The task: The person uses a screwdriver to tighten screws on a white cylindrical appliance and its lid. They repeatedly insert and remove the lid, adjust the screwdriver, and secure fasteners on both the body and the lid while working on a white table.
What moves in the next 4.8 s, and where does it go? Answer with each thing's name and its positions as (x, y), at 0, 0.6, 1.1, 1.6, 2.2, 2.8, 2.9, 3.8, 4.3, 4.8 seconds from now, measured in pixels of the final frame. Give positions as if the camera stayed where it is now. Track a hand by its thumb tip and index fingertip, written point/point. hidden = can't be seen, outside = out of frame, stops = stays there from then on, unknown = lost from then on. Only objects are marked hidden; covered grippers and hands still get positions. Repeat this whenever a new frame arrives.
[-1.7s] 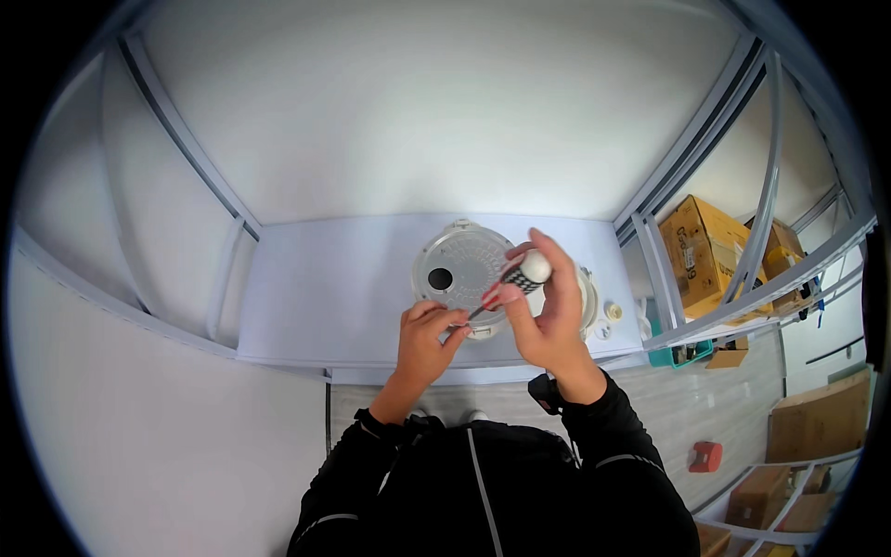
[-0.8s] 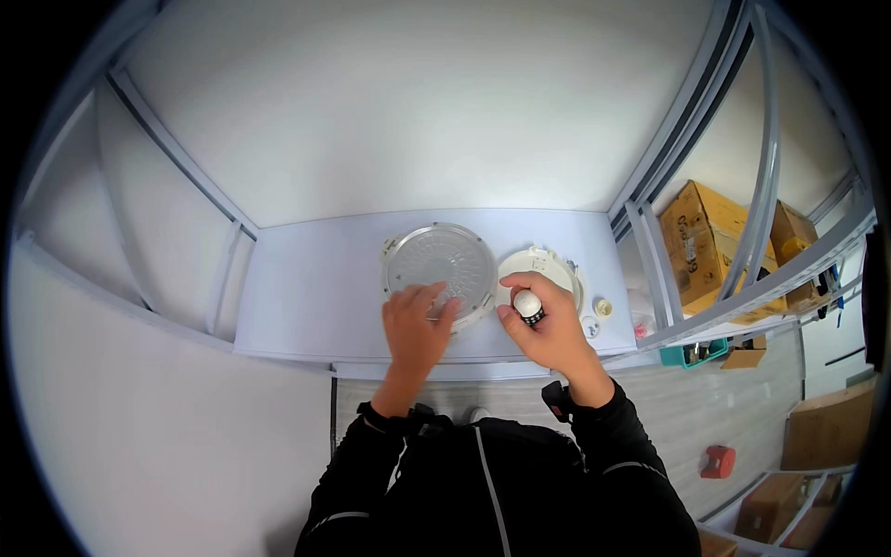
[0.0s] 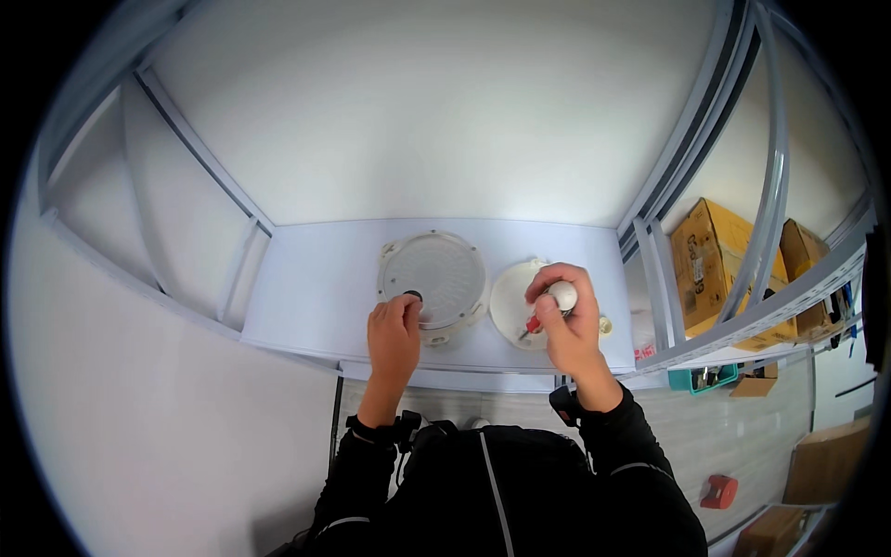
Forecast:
red, white and black screwdriver: (547, 311) (514, 305) (488, 303) (451, 295) (431, 293) (415, 295) (414, 296) (407, 288) (404, 290) (434, 290)
left hand: (419, 306)/(418, 303) (442, 337)/(440, 327) (429, 334)/(427, 324) (422, 336)/(422, 320) (421, 329)/(419, 313) (423, 331)/(419, 314) (423, 331)/(420, 315) (424, 332)/(421, 318) (422, 329)/(415, 315) (423, 332)/(417, 311)
right hand: (532, 301)/(538, 274) (550, 285)/(547, 263) (506, 287)/(514, 267) (449, 306)/(477, 242) (424, 312)/(434, 249) (406, 313)/(408, 257) (402, 318)/(407, 263) (385, 320)/(405, 239) (373, 305)/(402, 261) (403, 295)/(428, 259)

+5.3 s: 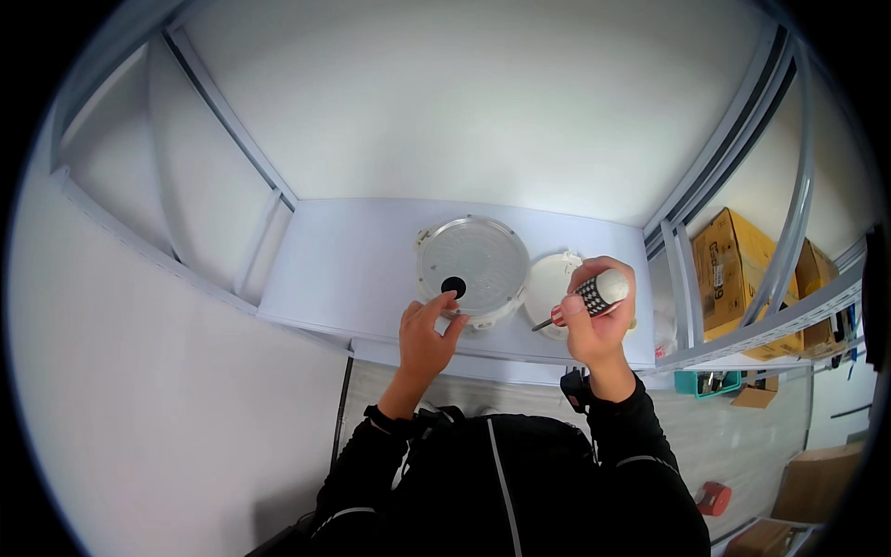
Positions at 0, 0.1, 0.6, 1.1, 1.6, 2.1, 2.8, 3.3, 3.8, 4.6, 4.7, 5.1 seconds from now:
red, white and black screwdriver: (582, 302) (591, 304) (605, 318) (605, 315) (592, 307) (579, 302) (543, 291) (536, 287) (548, 285) (553, 290) (556, 291) (561, 292)
left hand: (462, 318)/(454, 294) (467, 320)/(459, 299) (501, 298)/(492, 286) (443, 284)/(439, 280) (458, 286)/(454, 282) (462, 282)/(460, 282) (458, 318)/(457, 315) (468, 316)/(468, 310) (473, 318)/(472, 309) stops
right hand: (560, 295)/(586, 262) (573, 299)/(599, 265) (596, 313)/(614, 279) (592, 311)/(612, 277) (572, 307)/(598, 269) (558, 303)/(586, 265) (517, 301)/(547, 254) (517, 316)/(562, 245) (546, 304)/(574, 251) (553, 303)/(577, 254) (556, 300)/(580, 254) (549, 296)/(591, 243)

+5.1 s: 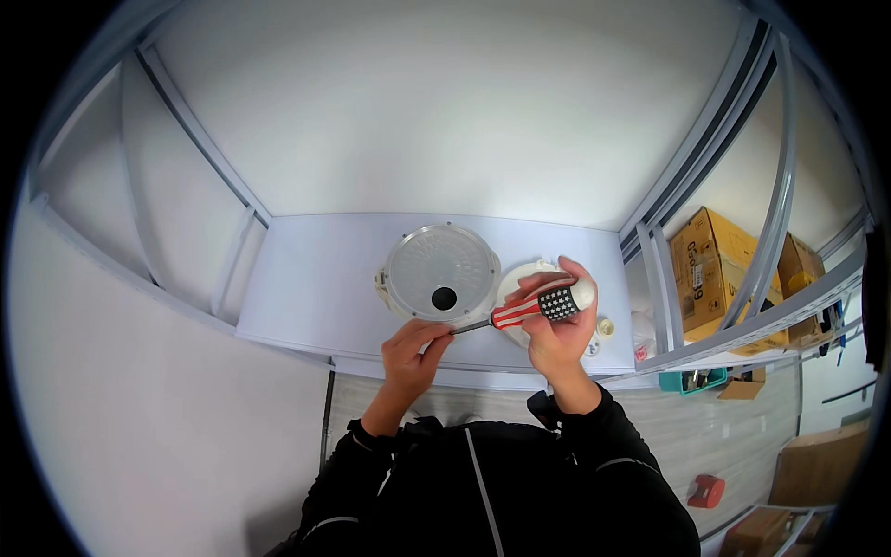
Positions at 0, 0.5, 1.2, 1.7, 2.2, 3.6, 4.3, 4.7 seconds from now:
red, white and black screwdriver: (528, 309) (535, 301) (510, 301) (482, 296) (467, 293) (429, 276) (429, 276) (418, 283)
left hand: (447, 336)/(446, 328) (452, 336)/(449, 331) (431, 329)/(423, 320) (426, 325)/(417, 300) (429, 326)/(413, 287) (434, 325)/(423, 306) stops
right hand: (515, 313)/(558, 257) (538, 299)/(583, 235) (519, 306)/(566, 238) (480, 306)/(524, 242) (458, 305)/(495, 248) (415, 286)/(436, 236) (418, 287)/(435, 237) (407, 296)/(421, 234)

